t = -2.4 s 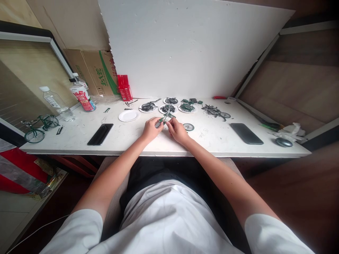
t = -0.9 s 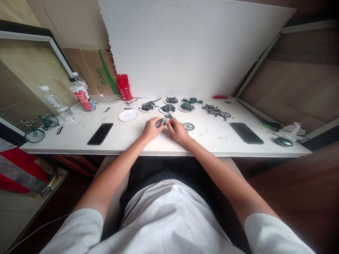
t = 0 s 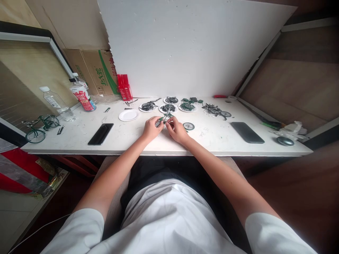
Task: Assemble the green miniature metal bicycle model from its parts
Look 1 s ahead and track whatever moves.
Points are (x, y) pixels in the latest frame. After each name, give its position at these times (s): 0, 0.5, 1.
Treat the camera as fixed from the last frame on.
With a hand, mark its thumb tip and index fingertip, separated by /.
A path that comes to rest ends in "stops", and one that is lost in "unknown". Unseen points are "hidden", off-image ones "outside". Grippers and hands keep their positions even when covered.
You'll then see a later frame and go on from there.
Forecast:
right hand: (166, 124)/(167, 123) (167, 122)/(168, 126) (177, 115)/(176, 117)

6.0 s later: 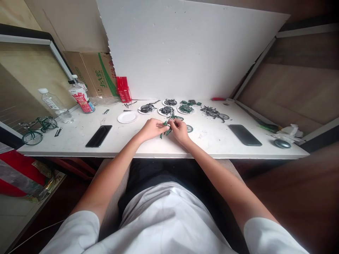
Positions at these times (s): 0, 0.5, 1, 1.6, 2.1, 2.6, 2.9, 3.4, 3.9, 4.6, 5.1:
partly assembled green miniature bicycle: (168, 125) (166, 124) (160, 120) (160, 122) (160, 121) (161, 122) (161, 123) (161, 124) (161, 123) (149, 113) (149, 113)
small dark screwdriver: hidden (172, 119) (172, 116) (170, 120) (169, 120) (171, 119) (171, 120) (170, 120) (170, 120) (166, 127) (167, 127)
left hand: (170, 128)/(165, 132) (167, 126)/(165, 127) (159, 120)/(158, 119) (164, 124)/(158, 122) (164, 124)/(157, 121) (165, 124)/(160, 121) (166, 127)/(164, 121) (166, 127)/(164, 122) (165, 125)/(163, 121) (151, 115)/(151, 115) (152, 115)/(151, 115)
right hand: (169, 119)/(168, 125) (170, 119)/(169, 120) (173, 117)/(171, 116) (169, 120)/(167, 122) (168, 120)/(166, 123) (170, 120)/(169, 120) (171, 119)/(171, 118) (170, 119)/(170, 120) (171, 119)/(170, 119) (168, 128)/(166, 127) (168, 129)/(166, 127)

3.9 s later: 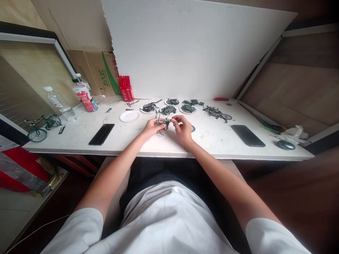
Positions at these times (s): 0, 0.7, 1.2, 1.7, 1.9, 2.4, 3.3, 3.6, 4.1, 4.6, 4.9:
partly assembled green miniature bicycle: (163, 123) (151, 112) (152, 112) (152, 112) (154, 111) (157, 112) (135, 103) (119, 98) (102, 96) (135, 105) (140, 108)
small dark screwdriver: (173, 119) (168, 126) stops
left hand: (167, 125)/(165, 121) (154, 114)/(153, 114) (154, 114)/(154, 114) (155, 115)/(154, 115) (156, 115)/(157, 114) (156, 115)/(158, 114) (136, 106)/(138, 103) (120, 102)/(121, 99) (105, 100)/(106, 97) (135, 109)/(137, 108) (141, 111)/(142, 110)
right hand: (173, 118)/(172, 119) (170, 128)/(168, 126) (170, 128)/(168, 127) (171, 125)/(170, 128) (176, 121)/(175, 125) (187, 114)/(185, 120) (209, 106)/(197, 116) (196, 110)/(189, 119) (187, 115)/(186, 122) (203, 108)/(199, 112) (211, 102)/(207, 108)

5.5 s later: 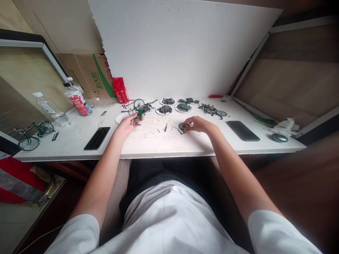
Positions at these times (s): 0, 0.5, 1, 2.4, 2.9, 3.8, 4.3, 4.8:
partly assembled green miniature bicycle: (139, 111) (140, 111) (143, 111) (150, 115) (153, 114) (152, 113) (153, 113) (156, 115)
thin metal wire bicycle part: (174, 128) (174, 128) (174, 128) (172, 126) (172, 119) (166, 122) (161, 127) (159, 127)
left hand: (138, 114)/(140, 114) (140, 115)/(140, 114) (143, 116)/(143, 115) (151, 118)/(151, 117) (154, 120)/(153, 117) (157, 120)/(154, 116) (158, 120)/(154, 118) (161, 121)/(156, 119)
right hand: (185, 130)/(183, 126) (182, 123)/(182, 123) (182, 124)/(177, 122) (173, 126)/(169, 126) (176, 120)/(171, 120) (167, 119)/(168, 119) (161, 127)/(162, 127) (161, 129)/(160, 129)

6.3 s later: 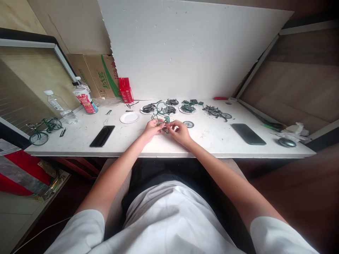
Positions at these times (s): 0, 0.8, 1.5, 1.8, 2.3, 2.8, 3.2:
partly assembled green miniature bicycle: (162, 116) (161, 116) (163, 117) (158, 114) (155, 114) (152, 113) (153, 113)
left hand: (167, 124)/(163, 121) (165, 122)/(161, 120) (167, 128)/(163, 121) (166, 125)/(159, 119) (164, 124)/(156, 119) stops
right hand: (168, 127)/(166, 126) (166, 128)/(164, 127) (170, 127)/(165, 124) (182, 120)/(177, 118) (179, 123)/(179, 124) (164, 135)/(160, 134) (166, 133)/(164, 133)

